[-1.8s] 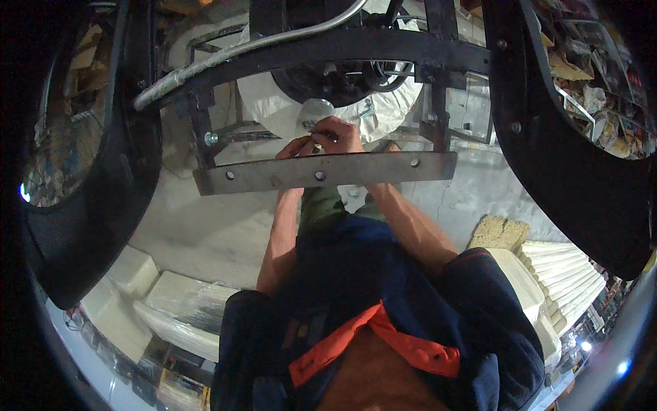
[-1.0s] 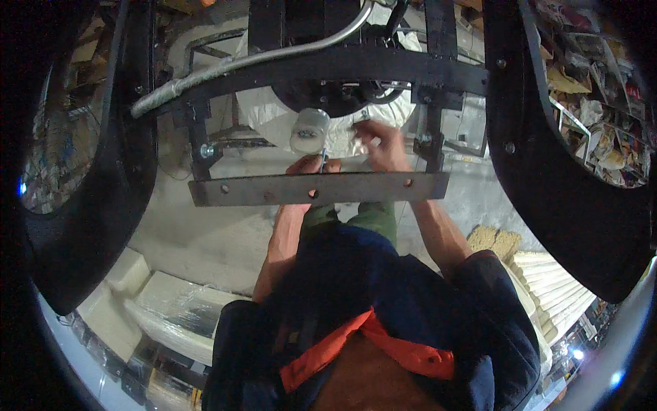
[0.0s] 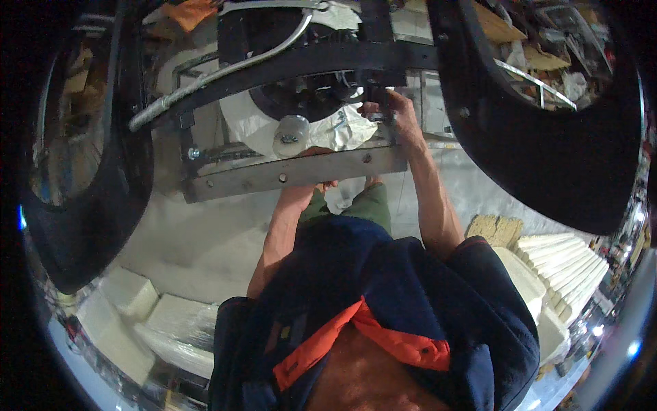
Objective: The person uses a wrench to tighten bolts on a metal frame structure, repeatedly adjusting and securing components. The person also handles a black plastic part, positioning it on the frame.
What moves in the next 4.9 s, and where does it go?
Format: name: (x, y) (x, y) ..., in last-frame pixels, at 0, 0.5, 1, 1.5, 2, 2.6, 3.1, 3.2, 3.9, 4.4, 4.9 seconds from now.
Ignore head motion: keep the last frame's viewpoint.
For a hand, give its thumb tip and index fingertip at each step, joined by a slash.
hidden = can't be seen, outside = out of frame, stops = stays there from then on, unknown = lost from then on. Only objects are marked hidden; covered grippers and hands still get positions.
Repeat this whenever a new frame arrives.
flat metal bracket bar with holes: (294, 173) (287, 157) (282, 157) (282, 156) (253, 144) (282, 141) (277, 136) (280, 136) (287, 138) (285, 130) (296, 141)
left hand: (326, 158)/(333, 159) (320, 135)/(324, 133) (318, 143)/(320, 129) (318, 134)/(320, 122) (295, 115)/(298, 111) (318, 124)/(320, 119) (317, 119)/(317, 112) (320, 120)/(321, 114) (336, 111)/(335, 106) (334, 107)/(336, 97) (338, 113)/(339, 106)
right hand: (371, 109)/(366, 98) (368, 107)/(356, 104) (364, 114)/(360, 118) (359, 107)/(350, 112) (358, 99)/(348, 103) (359, 101)/(350, 107) (359, 100)/(354, 108) (360, 99)/(354, 107) (364, 93)/(363, 103) stops

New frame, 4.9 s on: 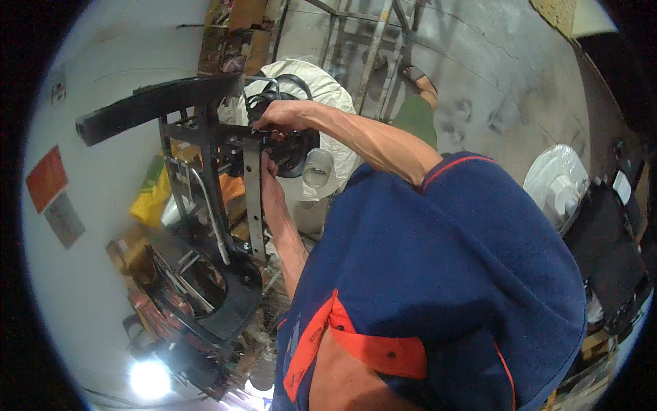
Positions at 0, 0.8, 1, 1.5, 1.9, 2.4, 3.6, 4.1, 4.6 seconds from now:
flat metal bracket bar with holes: (254, 197) (274, 210) (276, 212) (281, 210) (272, 207) (276, 209) (276, 205) (258, 211) (258, 211)
left hand: (265, 153)/(261, 151) (267, 178)/(268, 172) (272, 185)/(271, 175) (280, 189)/(277, 178) (270, 174)/(271, 175) (276, 174)/(276, 173) (278, 151)/(279, 151) (280, 207)/(280, 199) (309, 180)/(309, 173)
right hand: (253, 129)/(261, 135) (263, 134)/(272, 134) (264, 132)/(268, 136) (273, 132)/(278, 136) (277, 127)/(283, 131) (273, 132)/(284, 135) (276, 124)/(284, 130) (285, 115)/(294, 117) (312, 122)/(316, 117)

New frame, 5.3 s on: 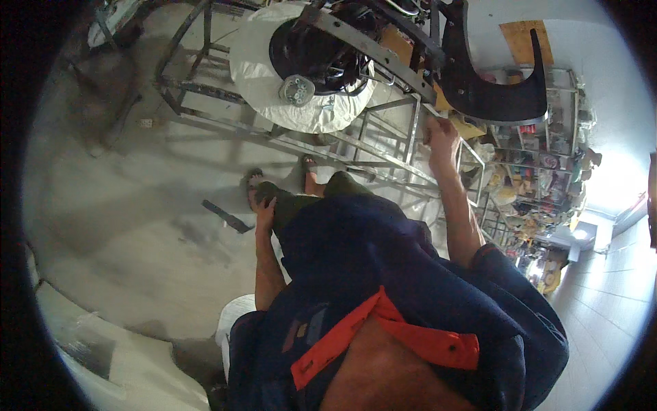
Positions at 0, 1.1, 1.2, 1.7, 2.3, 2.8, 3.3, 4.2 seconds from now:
flat metal bracket bar with holes: (375, 49) (391, 41) (386, 48) (364, 67) (316, 73) (303, 85) (300, 62) (306, 97)
silver bolt: (324, 103) (324, 103) (324, 103) (324, 103) (341, 97) hidden hidden hidden
left hand: (274, 197)/(268, 196) (269, 242)/(271, 244) (264, 239)/(265, 240) (333, 104)/(328, 98) (377, 86)/(367, 80) (358, 84)/(352, 81) (374, 86)/(363, 81) (368, 112)/(354, 108)
right hand: (430, 118)/(430, 120) (452, 104)/(442, 110) (451, 109)/(442, 116) (425, 112)/(419, 114) (378, 98)/(373, 103) (370, 106)/(365, 100) (368, 107)/(354, 94) (380, 122)/(374, 111)

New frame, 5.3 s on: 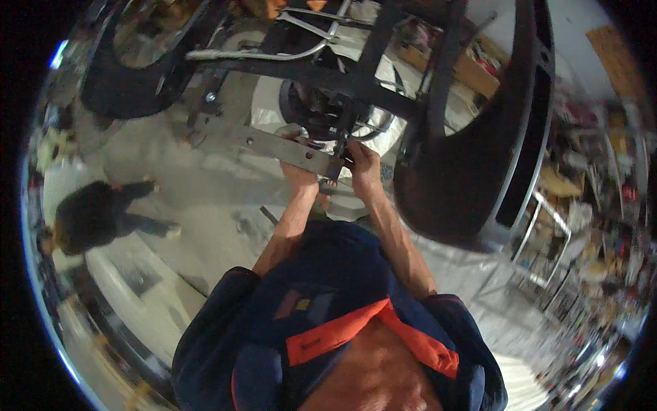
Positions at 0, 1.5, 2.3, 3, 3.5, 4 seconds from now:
black gas strut with steel rod: (342, 125) (329, 121) (330, 123) (336, 115) (346, 123) (367, 108)
left hand: (303, 139)/(297, 134) (346, 111)/(347, 111) (348, 114)/(346, 117) (352, 106)/(349, 109) (345, 116)/(344, 111) (367, 117)/(364, 119)
right hand: (350, 142)/(342, 145) (347, 141)/(335, 142) (341, 143)/(337, 143) (343, 135)/(338, 132) (349, 151)/(354, 145) (350, 146)/(354, 136)

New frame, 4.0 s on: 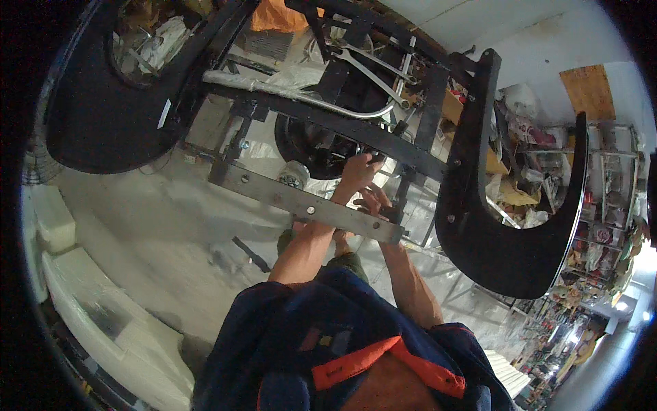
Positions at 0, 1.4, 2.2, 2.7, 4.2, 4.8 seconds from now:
black gas strut with steel rod: (382, 154) (384, 158) (384, 158) (386, 163) (386, 167) (394, 182)
left hand: (382, 164)/(374, 163) (384, 169)/(377, 161) (386, 175)/(375, 168) (384, 178)/(378, 170) (381, 175)/(377, 176) (339, 194)/(340, 188)
right hand: (372, 196)/(368, 182) (411, 127)/(422, 121) (412, 152)/(412, 148) (394, 191)/(388, 183) (383, 201)/(372, 195) (377, 196)/(368, 194)

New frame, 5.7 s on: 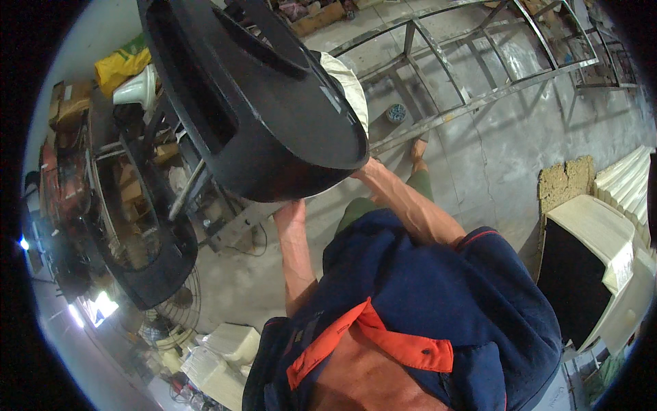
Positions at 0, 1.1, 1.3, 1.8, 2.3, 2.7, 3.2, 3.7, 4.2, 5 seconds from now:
flat metal bracket bar with holes: (244, 221) (280, 204) (284, 206) (287, 206) (286, 209) (270, 210) (278, 209) (279, 213) (274, 207) (267, 200)
left hand: (267, 188)/(274, 177) (294, 170)/(293, 164) (299, 167)/(302, 161) (300, 163)/(305, 155) (298, 164)/(303, 158) (303, 165)/(307, 155) (321, 170)/(325, 158) (321, 177)/(325, 164) (322, 181)/(324, 167) (327, 187)/(323, 167)
right hand: (314, 147)/(308, 129) (318, 142)/(312, 140) (325, 139)/(318, 142) (333, 137)/(328, 137) (330, 145)/(332, 135) (307, 205)/(286, 179) (290, 198)/(272, 185) (287, 201)/(270, 187) (284, 200)/(271, 188) (284, 192)/(276, 183)

